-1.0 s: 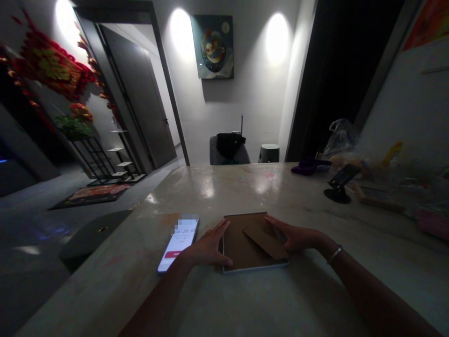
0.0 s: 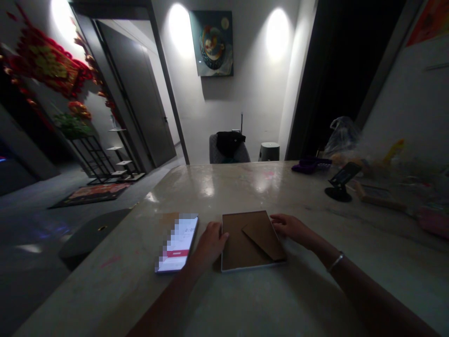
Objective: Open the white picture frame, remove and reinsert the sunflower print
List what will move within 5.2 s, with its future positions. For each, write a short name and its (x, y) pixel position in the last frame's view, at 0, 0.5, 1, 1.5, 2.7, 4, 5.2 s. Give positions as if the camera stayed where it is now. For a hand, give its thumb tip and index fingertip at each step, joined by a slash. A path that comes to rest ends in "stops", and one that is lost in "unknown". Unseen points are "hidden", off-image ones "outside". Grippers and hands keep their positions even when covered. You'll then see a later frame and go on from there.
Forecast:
white picture frame: (251, 242) (248, 234) (251, 234) (251, 234) (263, 223) (254, 236) (254, 235)
sunflower print: hidden hidden hidden hidden (262, 220) (253, 235) (253, 234)
left hand: (227, 233)/(225, 227) (226, 230)/(224, 218) (221, 221)/(212, 197) (219, 228)/(225, 208) (233, 224)/(231, 216) (229, 222)/(230, 231) (225, 221)/(227, 227)
right hand: (271, 225)/(264, 218) (268, 228)/(262, 217) (277, 215)/(279, 191) (274, 219)/(268, 202) (260, 226)/(251, 219) (274, 214)/(282, 233) (269, 218)/(272, 227)

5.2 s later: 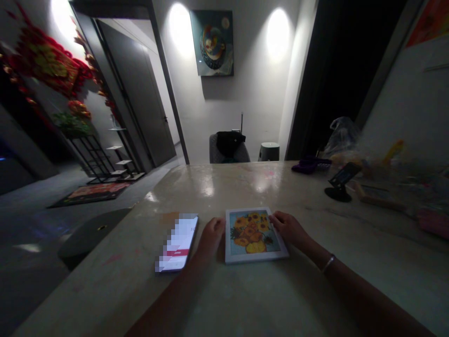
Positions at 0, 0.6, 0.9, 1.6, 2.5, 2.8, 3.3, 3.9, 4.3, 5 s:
white picture frame: (254, 234) (254, 236) (252, 235) (255, 221) (247, 231) (249, 234) (251, 248) stops
brown backing board with stand: hidden hidden hidden hidden (247, 228) (249, 232) (251, 248) stops
sunflower print: (253, 233) (253, 235) (252, 234) (252, 219) hidden hidden hidden hidden hidden hidden
left hand: (225, 220)/(227, 226) (229, 233)/(229, 222) (229, 233)/(227, 221) (246, 236)/(244, 224) (225, 215)/(241, 219) (230, 225)/(233, 219) (224, 216)/(228, 216) (223, 215)/(226, 213) (224, 217)/(226, 216) (223, 215)/(232, 217)
right hand: (269, 217)/(273, 226) (271, 226)/(268, 216) (270, 220)/(270, 212) (268, 219)/(256, 212) (258, 241)/(255, 215) (264, 223)/(263, 211) (267, 221)/(264, 212) (266, 224)/(263, 214) (270, 216)/(266, 210) (271, 210)/(261, 212)

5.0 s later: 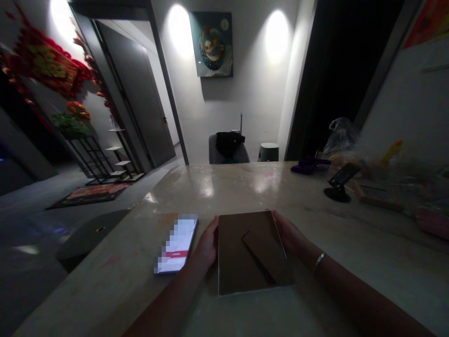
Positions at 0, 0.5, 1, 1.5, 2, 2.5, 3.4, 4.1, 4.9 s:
white picture frame: (251, 251) (250, 251) (245, 241) (255, 233) (255, 232) (255, 233) (253, 234) (250, 230) (242, 228)
brown backing board with stand: (251, 251) (250, 251) (245, 238) (255, 228) (254, 227) (254, 227) (252, 226) (275, 204) hidden
left hand: (221, 218)/(230, 219) (221, 217)/(228, 216) (223, 219)/(227, 212) (241, 243)/(244, 226) (239, 244)/(238, 220) (236, 236)/(239, 222) (240, 237)/(236, 220) (228, 237)/(226, 217) (221, 229)/(220, 216)
right hand: (269, 212)/(259, 215) (269, 214)/(262, 212) (253, 242)/(251, 222) (263, 228)/(257, 220) (263, 227)/(256, 218) (262, 227)/(256, 219) (262, 228)/(254, 220) (282, 206)/(279, 201) unknown

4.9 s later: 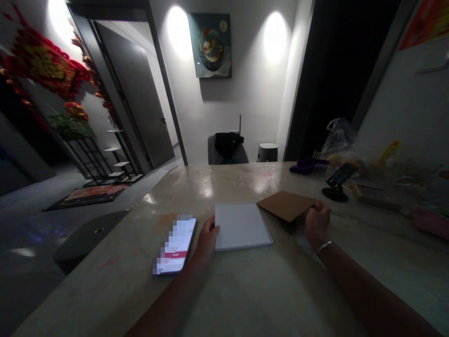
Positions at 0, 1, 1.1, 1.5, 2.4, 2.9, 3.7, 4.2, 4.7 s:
white picture frame: (241, 226) (252, 226) (252, 226) (255, 227) (255, 229) (247, 231) stops
sunflower print: (241, 225) (251, 223) (252, 223) (255, 223) (257, 221) (254, 217) (251, 208) (249, 224) (252, 224)
left hand: (220, 227)/(219, 215) (233, 224)/(234, 221) (234, 225)/(234, 220) (236, 223)/(237, 220) (243, 228)/(239, 221) (235, 232)/(229, 219) (229, 235)/(229, 223) (224, 234)/(226, 219) (220, 233)/(227, 221)

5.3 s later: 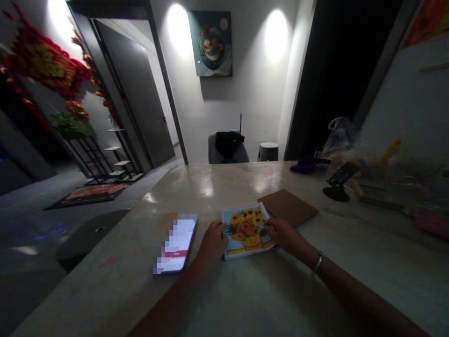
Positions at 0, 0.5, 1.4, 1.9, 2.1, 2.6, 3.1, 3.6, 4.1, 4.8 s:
brown backing board with stand: (288, 208) (288, 208) (288, 208) (288, 208) (288, 208) (288, 208) (287, 211) (280, 204) (265, 199) (249, 224)
sunflower print: (248, 230) (248, 231) (248, 232) (248, 235) (248, 235) (247, 237) (247, 237) (243, 236) (244, 234) (245, 247)
left hand: (222, 234)/(228, 224) (223, 237)/(229, 226) (222, 238)/(230, 226) (224, 236)/(227, 229) (234, 246)/(228, 223) (234, 256)/(228, 227) (226, 237)/(224, 221) stops
right hand: (265, 228)/(263, 230) (268, 231)/(265, 236) (271, 235)/(264, 226) (272, 239)/(267, 228) (270, 250)/(263, 228) (268, 248)/(262, 227) (299, 211)/(304, 206) (297, 203)/(296, 200) (275, 211)/(269, 207) (270, 218)/(270, 208)

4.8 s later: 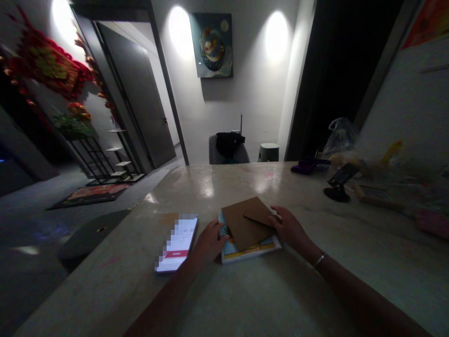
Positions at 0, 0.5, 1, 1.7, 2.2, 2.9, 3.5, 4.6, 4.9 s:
brown backing board with stand: (250, 223) (248, 227) (248, 230) (247, 234) (250, 235) (247, 235) stops
left hand: (227, 235)/(228, 224) (222, 231)/(222, 220) (222, 232)/(221, 221) (224, 233)/(225, 225) (236, 263)/(225, 225) (231, 233)/(226, 217) (234, 241)/(225, 215) (227, 232)/(221, 215) (230, 241)/(224, 224)
right hand: (270, 217)/(270, 207) (270, 221)/(264, 216) (270, 223)/(265, 220) (270, 228)/(267, 224) (273, 248)/(264, 222) (270, 233)/(260, 220) (267, 236)/(262, 214) (264, 232)/(259, 215) (258, 243)/(257, 221)

